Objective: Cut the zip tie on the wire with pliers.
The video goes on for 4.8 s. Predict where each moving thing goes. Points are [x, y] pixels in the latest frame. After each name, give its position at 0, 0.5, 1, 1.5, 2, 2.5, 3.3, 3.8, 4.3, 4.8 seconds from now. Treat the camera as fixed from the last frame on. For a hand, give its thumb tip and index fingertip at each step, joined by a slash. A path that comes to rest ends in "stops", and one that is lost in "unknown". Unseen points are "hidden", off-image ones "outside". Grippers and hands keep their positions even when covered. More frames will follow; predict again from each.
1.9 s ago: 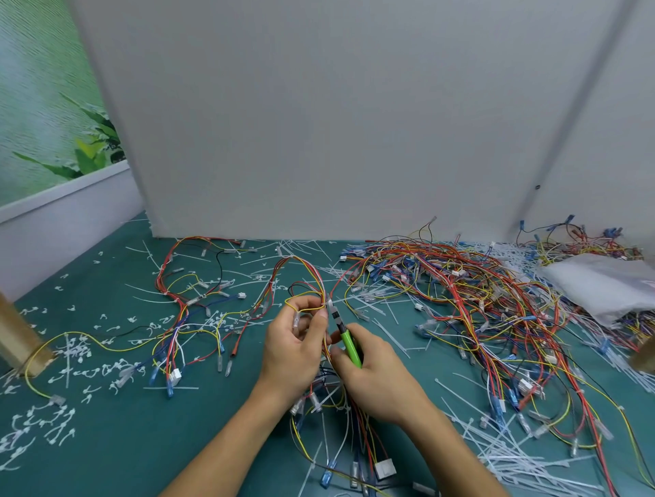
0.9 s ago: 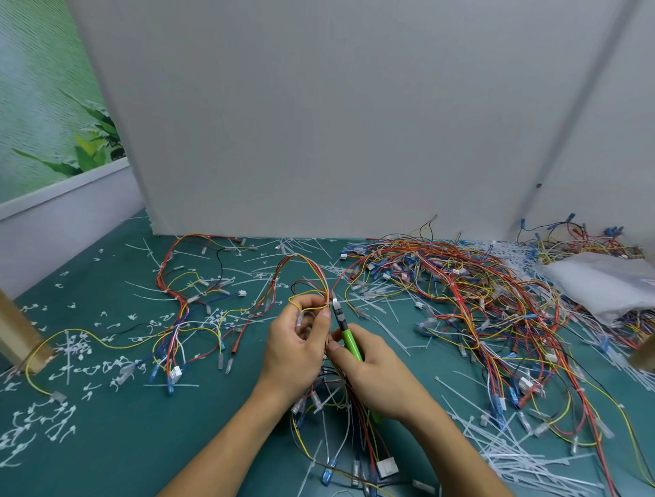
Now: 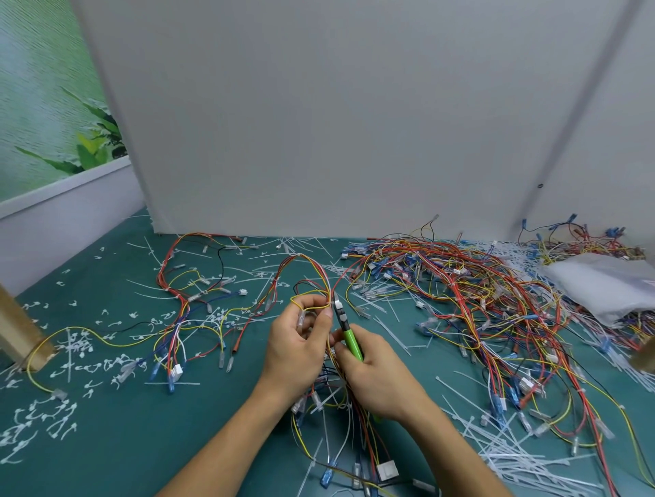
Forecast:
green-handled cutting pliers: [349, 337] [349, 336] [365, 326] [359, 328] [368, 319] [384, 311] [380, 313] [369, 320] [378, 317] [377, 323]
multicolored wire harness: [329, 343] [328, 344] [331, 343] [316, 334] [329, 311] [347, 302] [346, 303] [337, 310] stops
left hand: [327, 311]/[327, 305] [328, 310]/[328, 304] [330, 312]/[330, 305] [297, 293]/[297, 293] [303, 294]/[314, 296] [328, 299]/[325, 324] [332, 300]/[335, 321] [342, 313]/[338, 311] [340, 315]/[340, 313] [351, 326]/[346, 316]
right hand: [336, 342]/[333, 352] [336, 342]/[329, 352] [346, 328]/[336, 335] [330, 340]/[333, 331] [340, 324]/[341, 320] [360, 310]/[359, 307] [358, 310]/[355, 309] [350, 314]/[345, 328] [350, 315]/[354, 327] [353, 319]/[355, 332]

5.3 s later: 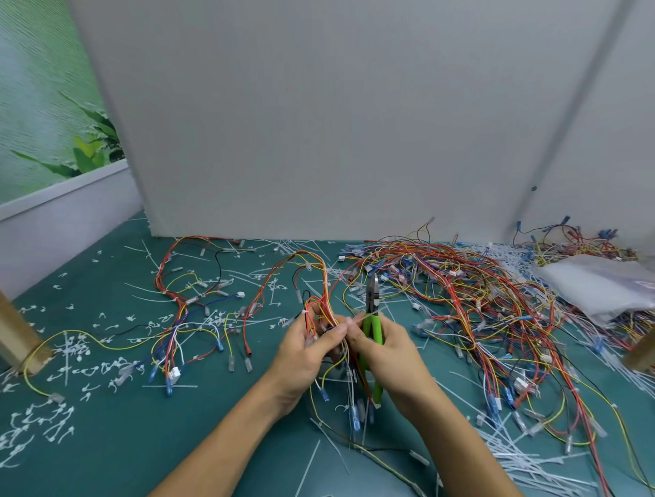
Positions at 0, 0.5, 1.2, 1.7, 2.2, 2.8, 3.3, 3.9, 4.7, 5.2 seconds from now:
green-handled cutting pliers: [372, 323] [370, 323] [381, 322] [399, 313] [406, 310] [359, 337] stops
multicolored wire harness: [331, 319] [331, 318] [331, 319] [326, 312] [308, 304] [300, 298] [303, 300] [306, 300] [314, 303] [316, 303]
left hand: [345, 328]/[346, 322] [345, 328]/[346, 323] [349, 326]/[345, 324] [342, 321]/[339, 319] [322, 304]/[320, 298] [311, 298]/[306, 279] [316, 302]/[313, 281] [319, 301]/[314, 279] [331, 312]/[323, 284] [330, 313]/[325, 288]
right hand: [345, 321]/[341, 331] [343, 321]/[347, 332] [355, 315]/[357, 325] [376, 301]/[375, 311] [385, 300]/[388, 320] [353, 349]/[343, 329] [348, 348]/[340, 337] [347, 350]/[342, 341] [351, 342]/[356, 352] [347, 348]/[349, 357]

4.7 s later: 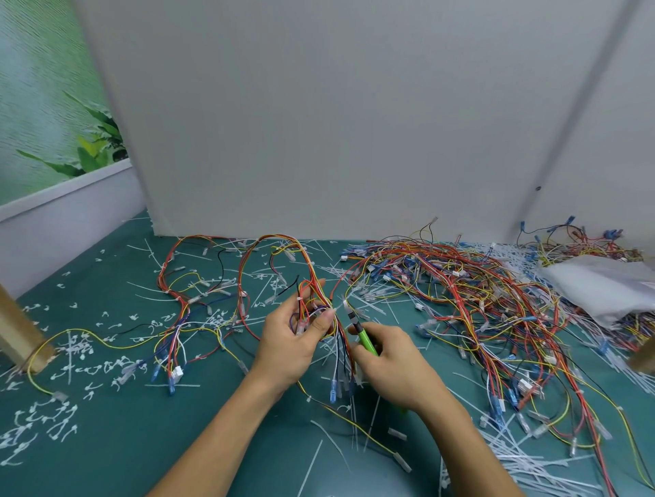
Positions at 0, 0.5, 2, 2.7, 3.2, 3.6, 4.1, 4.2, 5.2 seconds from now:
green-handled cutting pliers: [364, 338] [361, 339] [355, 335] [354, 337] stops
left hand: [333, 312]/[325, 283] [332, 313]/[327, 288] [322, 308]/[322, 289] stops
right hand: [354, 342]/[358, 352] [349, 348]/[352, 357] [344, 337]/[348, 351] [340, 339]/[355, 358] [342, 343]/[354, 359] [340, 348]/[353, 362] [340, 344]/[356, 360] stops

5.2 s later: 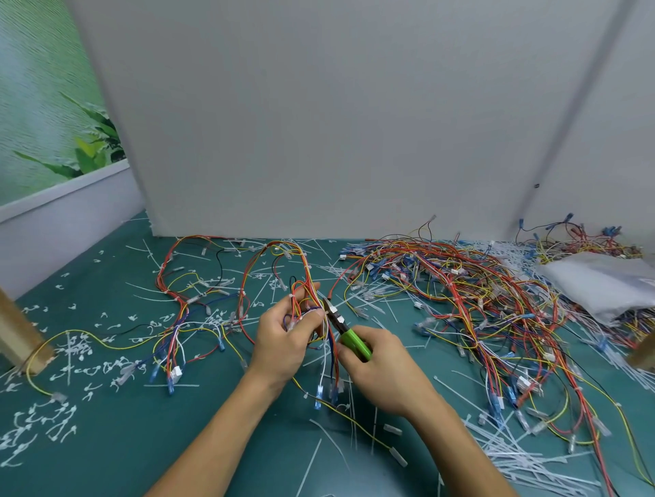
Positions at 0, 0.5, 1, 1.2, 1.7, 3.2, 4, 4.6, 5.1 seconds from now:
green-handled cutting pliers: [350, 338] [349, 339] [349, 339] [349, 340] [349, 340] [371, 317] [387, 306] [396, 296] [376, 310]
multicolored wire harness: [311, 303] [311, 303] [311, 304] [311, 304] [311, 304] [313, 305] [332, 317] [354, 332] [352, 337]
left hand: [318, 310]/[319, 290] [319, 310]/[320, 289] [322, 310]/[323, 288] [322, 308]/[321, 288] [319, 311]/[321, 289] [307, 300]/[318, 286] [328, 306]/[340, 295] [315, 294]/[352, 313] [306, 293]/[325, 283]
right hand: [335, 342]/[350, 359] [336, 347]/[350, 361] [336, 347]/[351, 361] [336, 347]/[351, 361] [336, 347]/[352, 360] [349, 319]/[348, 331] [361, 299]/[359, 312] [365, 306]/[368, 291] [356, 320]/[353, 312]

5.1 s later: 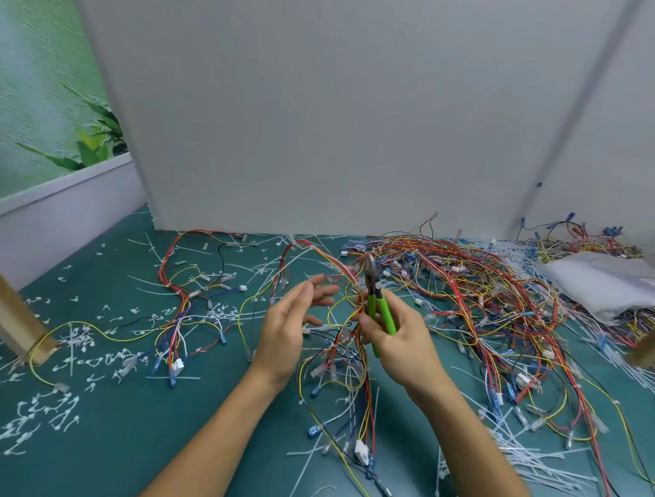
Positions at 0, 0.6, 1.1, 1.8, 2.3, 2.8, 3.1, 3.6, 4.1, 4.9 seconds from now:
green-handled cutting pliers: [378, 305] [387, 301] [377, 303] [402, 295] [448, 294] [426, 299] [395, 304] [395, 307] [381, 310] [381, 305]
multicolored wire harness: [353, 332] [344, 330] [348, 341] [365, 355] [392, 356] [394, 353] [373, 348] [366, 341] [353, 342] [347, 357]
left hand: [309, 287]/[327, 278] [314, 289]/[318, 285] [338, 312]/[332, 319] [357, 327]/[359, 311] [289, 276]/[317, 286] [294, 283]/[312, 272] [326, 297]/[319, 279] [317, 295]/[348, 303] [347, 310]/[350, 313] [353, 321]/[350, 321]
right hand: [358, 315]/[355, 307] [366, 308]/[361, 297] [338, 316]/[352, 297] [371, 295]/[377, 289] [417, 286]/[423, 290] [394, 296]/[401, 299] [362, 310]/[369, 307] [360, 305]/[367, 303] [346, 318]/[351, 312] [351, 314]/[357, 307]

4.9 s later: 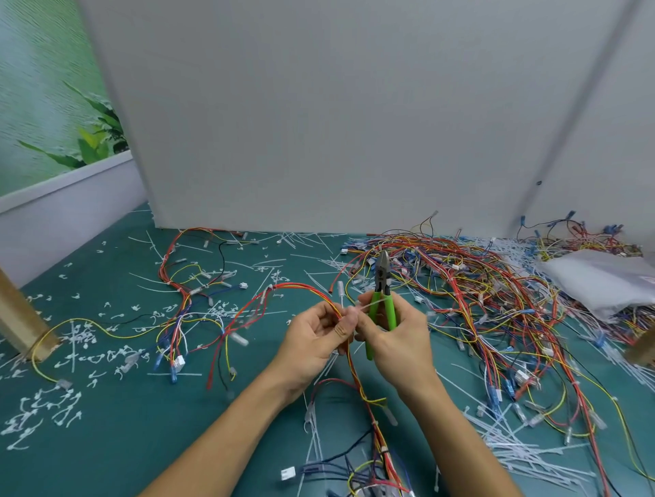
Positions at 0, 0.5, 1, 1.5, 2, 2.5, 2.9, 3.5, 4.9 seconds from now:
green-handled cutting pliers: [382, 302] [384, 303] [408, 295] [377, 315] [363, 324] [363, 325] [361, 326] [361, 328] [365, 330]
multicolored wire harness: [348, 354] [347, 355] [348, 357] [332, 348] [334, 350] [341, 347] [339, 347] stops
left hand: [353, 319]/[351, 319] [351, 317]/[351, 317] [349, 314]/[345, 313] [323, 295]/[320, 296] [326, 296]/[324, 296] [330, 300]/[329, 292] [333, 303]/[334, 294] [337, 302]/[337, 309] [341, 314]/[345, 300]
right hand: [351, 311]/[358, 304] [353, 311]/[360, 303] [376, 299]/[381, 296] [368, 328]/[365, 314] [356, 334]/[349, 326] [353, 334]/[342, 336] [349, 335]/[342, 338] [344, 330]/[348, 343] [343, 318]/[348, 347]

